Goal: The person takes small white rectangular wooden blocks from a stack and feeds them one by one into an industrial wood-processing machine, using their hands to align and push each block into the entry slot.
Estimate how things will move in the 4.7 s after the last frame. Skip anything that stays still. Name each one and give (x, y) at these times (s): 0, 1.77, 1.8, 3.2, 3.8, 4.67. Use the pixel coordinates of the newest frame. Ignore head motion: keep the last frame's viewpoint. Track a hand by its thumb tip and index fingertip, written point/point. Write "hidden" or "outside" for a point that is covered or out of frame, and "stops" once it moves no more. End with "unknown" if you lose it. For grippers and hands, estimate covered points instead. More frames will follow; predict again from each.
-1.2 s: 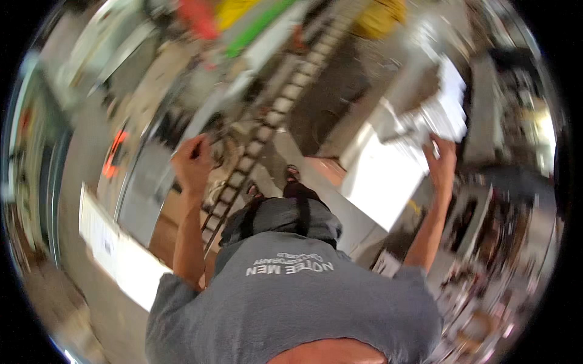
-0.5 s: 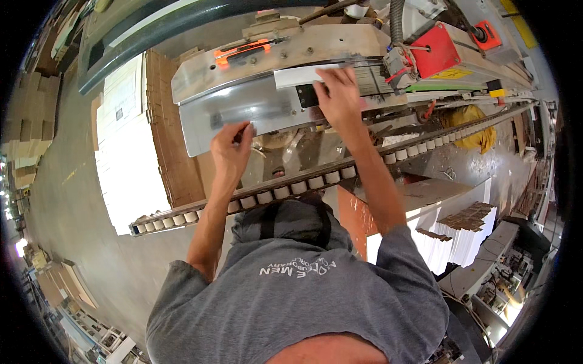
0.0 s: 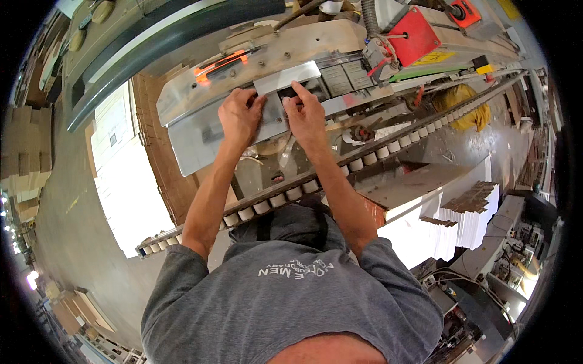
small white wooden block: hidden (452, 237) (453, 239) (289, 77) (336, 63) hidden
left hand: (264, 97)/(255, 96) (316, 132)/(315, 127) (316, 133)/(315, 128) (266, 96)/(259, 95) (325, 75)/(316, 77) (327, 104)/(327, 100)
right hand: (285, 101)/(295, 85) (447, 234)/(457, 227) (448, 233)/(457, 225) (290, 97)/(298, 82) (342, 79)/(350, 65) (441, 241)/(453, 233)

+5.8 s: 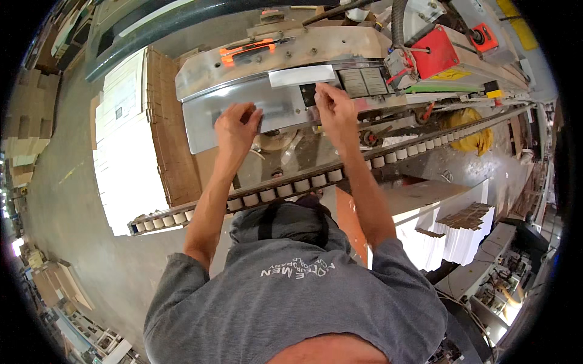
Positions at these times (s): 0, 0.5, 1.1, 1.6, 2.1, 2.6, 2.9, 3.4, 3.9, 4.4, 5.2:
small white wooden block: (302, 76) (307, 73) (360, 66) hidden hidden hidden hidden hidden hidden hidden hidden
small white wooden block: hidden hidden hidden hidden (438, 247) (325, 106) (299, 75) (302, 73) (347, 67) (371, 65) hidden
left hand: (258, 109)/(252, 104) (283, 86)/(276, 86) (349, 75)/(340, 74) (340, 80)/(338, 73) (338, 122)/(339, 118) (275, 130)/(274, 125) (258, 124)/(254, 118) (275, 88)/(268, 85) (322, 78)/(316, 78) (373, 76)/(365, 71) (333, 123)/(332, 121)
right hand: (314, 96)/(317, 81) (309, 92)/(318, 78) (361, 86)/(370, 75) (418, 219)/(428, 211) (434, 249)/(442, 242) (333, 117)/(329, 100) (314, 85)/(312, 74) (306, 92)/(315, 79) (345, 84)/(355, 71) (377, 140)/(381, 127) (430, 250)/(441, 242)

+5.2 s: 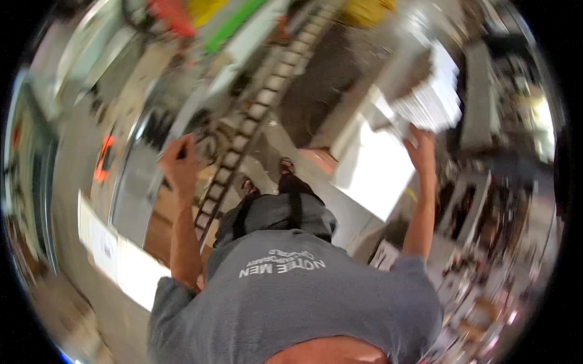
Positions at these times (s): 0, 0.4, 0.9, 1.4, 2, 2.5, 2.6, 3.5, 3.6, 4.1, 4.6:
small white wooden block: (410, 136) (195, 120) (142, 128) (155, 107) (184, 63) hidden hidden hidden hidden hidden hidden
small white wooden block: hidden hidden hidden hidden hidden hidden (409, 133) (156, 129) (146, 128) (148, 122) (172, 76)
left hand: (190, 139)/(189, 137) (167, 175)/(166, 174) (146, 166)/(139, 166) (151, 135)/(147, 137) (191, 68)/(185, 72) (162, 128)/(160, 125) (173, 128)/(171, 126) (158, 189)/(156, 186) (151, 189)/(148, 187) (146, 149)/(142, 152) (172, 93)/(168, 97)
right hand: (405, 141)/(409, 123) (212, 125)/(190, 112) (160, 138)/(157, 126) (164, 122)/(161, 104) (212, 101)/(208, 84) (390, 127)/(396, 110) (401, 136)/(409, 119) (161, 132)/(144, 127) (155, 133)/(140, 125) (160, 133)/(156, 118) (183, 93)/(180, 76)

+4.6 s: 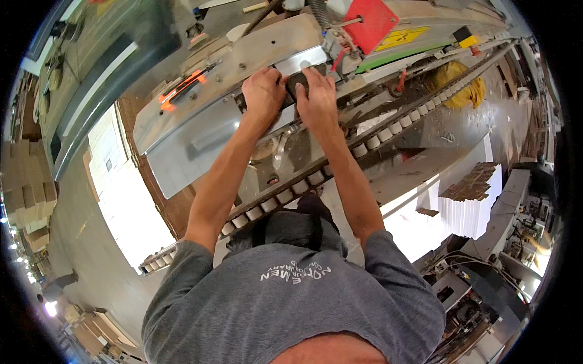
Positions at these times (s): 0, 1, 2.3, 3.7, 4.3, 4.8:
small white wooden block: hidden (432, 223) (248, 88) hidden hidden hidden
small white wooden block: hidden hidden hidden (432, 225) (331, 137) (244, 93)
left hand: (285, 77)/(278, 78) (291, 142)/(289, 138) (230, 111)/(221, 109) (271, 117)/(268, 112) (253, 150)/(251, 145) (216, 144)/(211, 140)
right hand: (300, 87)/(307, 70) (426, 229)/(438, 219) (256, 108)/(259, 93) (426, 227)/(439, 218) (336, 152)/(337, 133) (255, 104)/(255, 97)

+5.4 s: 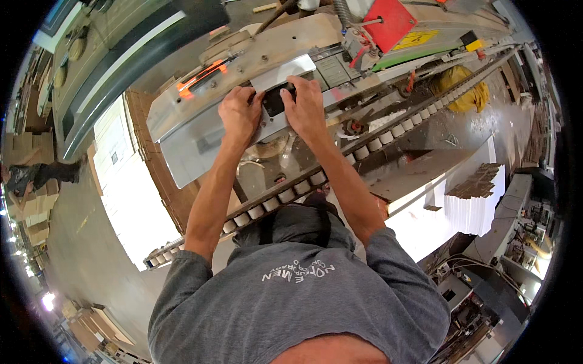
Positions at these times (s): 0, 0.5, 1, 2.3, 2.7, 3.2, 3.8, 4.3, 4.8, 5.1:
small white wooden block: (283, 74) (325, 58) hidden hidden hidden hidden hidden hidden hidden hidden
small white wooden block: hidden hidden (439, 212) (264, 84) (276, 77) (319, 57) hidden hidden hidden hidden
small white wooden block: hidden hidden hidden hidden hidden hidden (435, 215) (429, 185) (269, 83) (280, 80)
left hand: (261, 94)/(254, 92) (321, 67)/(313, 65) (291, 91)/(287, 86) (236, 121)/(230, 119) (256, 96)/(248, 97) (310, 69)/(301, 71) (305, 93)/(300, 85) (297, 130)/(295, 125) (243, 136)/(241, 133) (249, 120)/(248, 116)
right hand: (284, 91)/(290, 77) (337, 97)/(344, 84) (429, 213)/(442, 204) (276, 106)/(274, 93) (277, 97)/(282, 81) (327, 89)/(334, 74) (425, 217)/(438, 207) (426, 193)/(434, 178) (274, 91)/(258, 81) (299, 95)/(296, 81)

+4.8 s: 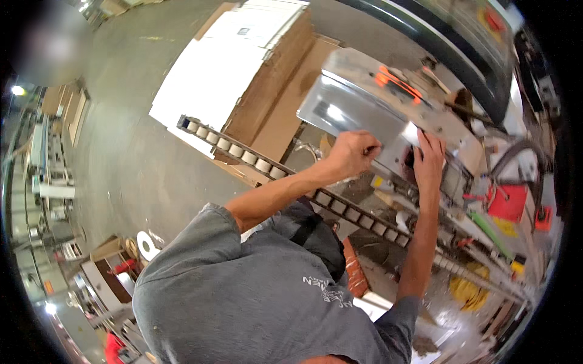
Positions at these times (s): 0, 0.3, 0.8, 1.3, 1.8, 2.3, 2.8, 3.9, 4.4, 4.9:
small white wooden block: (420, 141) (427, 148) (424, 141) (449, 161) (459, 171) hidden hidden hidden hidden hidden
small white wooden block: hidden hidden hidden hidden hidden (380, 327) (412, 303) (422, 140) (449, 161) (460, 173)
left hand: (377, 148)/(378, 145) (387, 144)/(389, 141) (402, 137)/(399, 126) (432, 155)/(423, 149) (456, 177)/(450, 166) (407, 174)/(409, 168) (393, 203)/(395, 198) (398, 133)/(394, 127) (429, 154)/(425, 150) (454, 175)/(450, 168)
right hand: (417, 149)/(419, 132) (425, 170)/(432, 161) (415, 155)/(426, 150) (437, 168)/(445, 166) (407, 249)/(417, 242) (375, 326)/(387, 330) (403, 305)/(420, 300) (410, 151)/(421, 149) (437, 168)/(448, 166) (411, 243)/(423, 237)

